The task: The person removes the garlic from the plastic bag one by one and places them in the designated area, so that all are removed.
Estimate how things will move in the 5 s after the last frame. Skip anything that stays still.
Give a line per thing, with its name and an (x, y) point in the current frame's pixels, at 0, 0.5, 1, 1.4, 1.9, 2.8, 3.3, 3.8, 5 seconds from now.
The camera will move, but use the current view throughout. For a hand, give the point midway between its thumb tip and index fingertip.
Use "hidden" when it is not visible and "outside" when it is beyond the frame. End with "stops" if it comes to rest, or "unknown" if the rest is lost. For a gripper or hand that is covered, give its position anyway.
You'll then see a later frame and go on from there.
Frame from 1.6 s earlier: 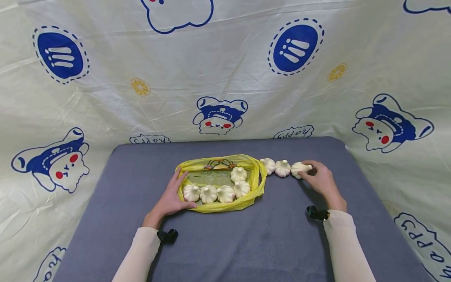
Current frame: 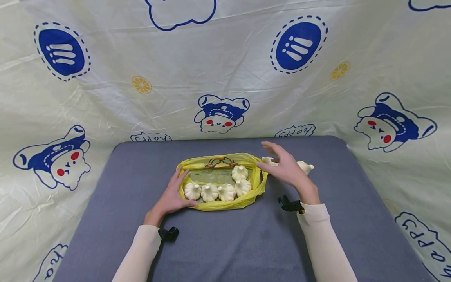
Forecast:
purple-tinged white garlic bulb: (192, 191) (192, 191) (192, 191) (192, 191) (192, 191) (191, 187) (196, 177) (213, 169) (290, 155)
right hand: (266, 152) (237, 160) (212, 171) (200, 177) (199, 183) (199, 182) (205, 172) (225, 165) (301, 153)

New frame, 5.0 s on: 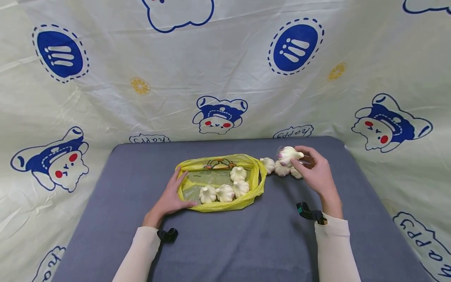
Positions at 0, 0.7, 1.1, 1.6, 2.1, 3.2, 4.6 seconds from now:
purple-tinged white garlic bulb: (288, 156) (314, 158) (325, 157) (325, 163) (320, 169) (315, 168) (316, 168)
right hand: (299, 153) (324, 156) (336, 156) (336, 161) (331, 166) (326, 165) (319, 151)

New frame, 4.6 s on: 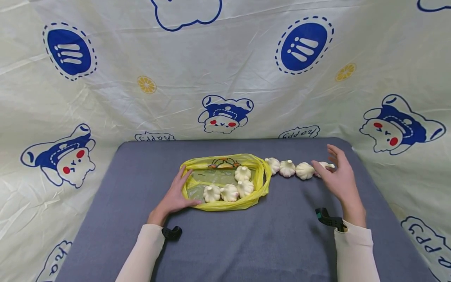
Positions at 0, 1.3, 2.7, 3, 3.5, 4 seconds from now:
right hand: (326, 152) (222, 168) (213, 189) (214, 188) (213, 191) (212, 186)

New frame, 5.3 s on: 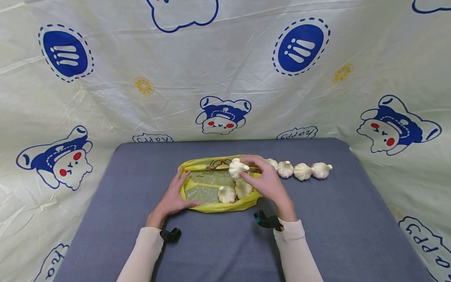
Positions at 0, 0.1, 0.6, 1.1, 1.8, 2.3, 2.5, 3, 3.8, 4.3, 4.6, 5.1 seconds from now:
white garlic bulb: (237, 168) (243, 168) (268, 170) (273, 180) stops
right hand: (247, 166) (253, 165) (277, 168) (283, 176) (280, 179) (280, 178) (280, 179) (281, 178) (273, 162) (246, 167) (232, 175) (228, 185)

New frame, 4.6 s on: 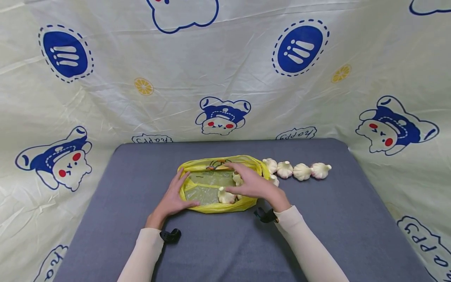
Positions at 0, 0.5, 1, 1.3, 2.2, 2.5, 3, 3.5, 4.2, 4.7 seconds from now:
purple-tinged white garlic bulb: (226, 196) (226, 196) (226, 195) (226, 195) (225, 194) (224, 191) (225, 186) (234, 182) (256, 175) (269, 174)
right hand: (232, 176) (228, 185) (225, 189) (226, 192) (226, 191) (226, 187) (229, 181) (238, 177) (262, 169) (276, 168)

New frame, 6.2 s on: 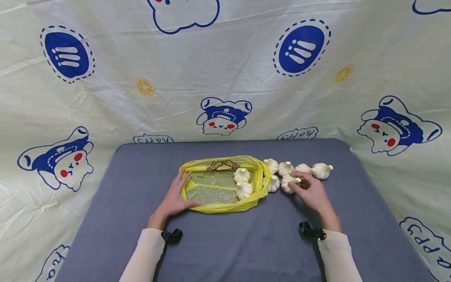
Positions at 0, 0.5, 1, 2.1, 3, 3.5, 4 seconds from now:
right hand: (296, 178) (296, 179) (296, 179) (298, 179) (301, 171) (295, 167) (277, 162)

